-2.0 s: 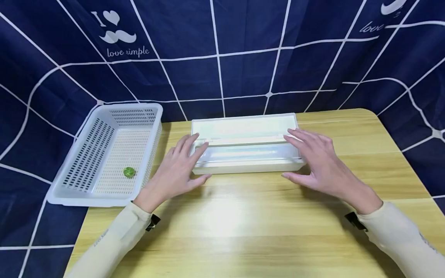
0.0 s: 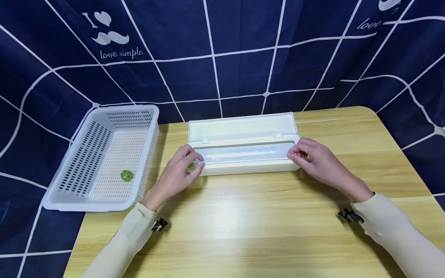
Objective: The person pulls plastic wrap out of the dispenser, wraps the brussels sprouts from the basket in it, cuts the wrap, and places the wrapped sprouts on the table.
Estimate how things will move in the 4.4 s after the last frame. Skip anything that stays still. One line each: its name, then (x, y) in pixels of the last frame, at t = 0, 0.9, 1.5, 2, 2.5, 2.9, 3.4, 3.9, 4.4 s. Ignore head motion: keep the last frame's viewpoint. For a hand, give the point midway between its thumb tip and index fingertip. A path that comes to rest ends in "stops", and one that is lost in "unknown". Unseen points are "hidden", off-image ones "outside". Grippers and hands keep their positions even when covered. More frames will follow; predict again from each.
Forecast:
left hand: (209, 164) (209, 162) (213, 160) (213, 158) (212, 151) (210, 155) (204, 154) (201, 153) (200, 151)
right hand: (299, 158) (299, 148) (298, 142) (298, 140) (294, 144) (295, 148) (298, 145) (299, 144) (301, 142)

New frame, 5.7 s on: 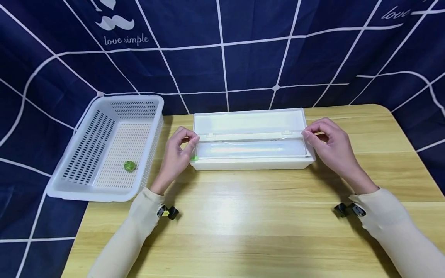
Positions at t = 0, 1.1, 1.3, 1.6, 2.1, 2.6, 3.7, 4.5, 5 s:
left hand: (203, 139) (202, 136) (202, 136) (201, 135) (201, 133) (199, 132) (200, 133) (197, 131) (195, 130)
right hand: (313, 133) (316, 130) (317, 129) (317, 128) (318, 126) (320, 125) (323, 124) (325, 122) (327, 122)

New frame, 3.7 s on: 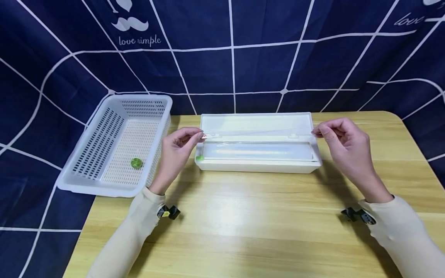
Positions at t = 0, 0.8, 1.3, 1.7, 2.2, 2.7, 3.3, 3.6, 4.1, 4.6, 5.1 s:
left hand: (207, 134) (204, 131) (203, 129) (202, 129) (201, 129) (200, 129) (197, 127) (197, 127) (195, 127) stops
right hand: (331, 129) (333, 127) (336, 126) (337, 125) (339, 124) (342, 125) (344, 122) (346, 121) (348, 120) (352, 120) (353, 119)

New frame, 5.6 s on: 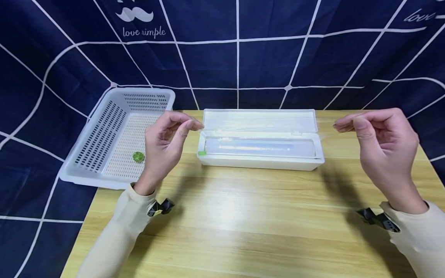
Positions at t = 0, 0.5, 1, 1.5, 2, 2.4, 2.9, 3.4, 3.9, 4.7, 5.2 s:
clear plastic wrap sheet: (264, 136) (264, 138) (265, 142) (264, 151) (265, 160) (266, 167) (267, 173) (265, 179) (264, 184) (261, 187) (259, 191)
left hand: (198, 122) (196, 129) (195, 134) (196, 160) (201, 179) (211, 190) (216, 197) (212, 200) (212, 206) (207, 222) (210, 223)
right hand: (364, 117) (367, 122) (376, 127) (377, 141) (376, 156) (375, 166) (367, 183) (354, 200) (340, 213) (336, 232) (328, 229)

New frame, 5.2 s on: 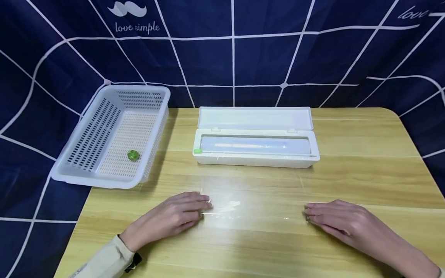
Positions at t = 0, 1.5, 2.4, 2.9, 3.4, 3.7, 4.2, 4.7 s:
left hand: (205, 221) (204, 219) (202, 221) (199, 206) (196, 188) (191, 180) (186, 170) (178, 161)
right hand: (323, 226) (320, 225) (329, 226) (327, 214) (323, 197) (323, 186) (332, 163) (327, 158)

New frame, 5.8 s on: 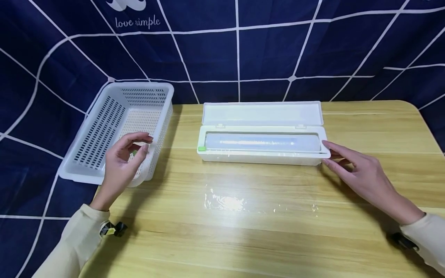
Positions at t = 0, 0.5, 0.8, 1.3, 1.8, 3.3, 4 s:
green brussels sprout: (135, 153) (135, 153) (135, 153) (135, 153) (139, 154) (133, 140) (120, 127)
left hand: (152, 141) (142, 134) (141, 132) (140, 134) (145, 148) (140, 141) (126, 127)

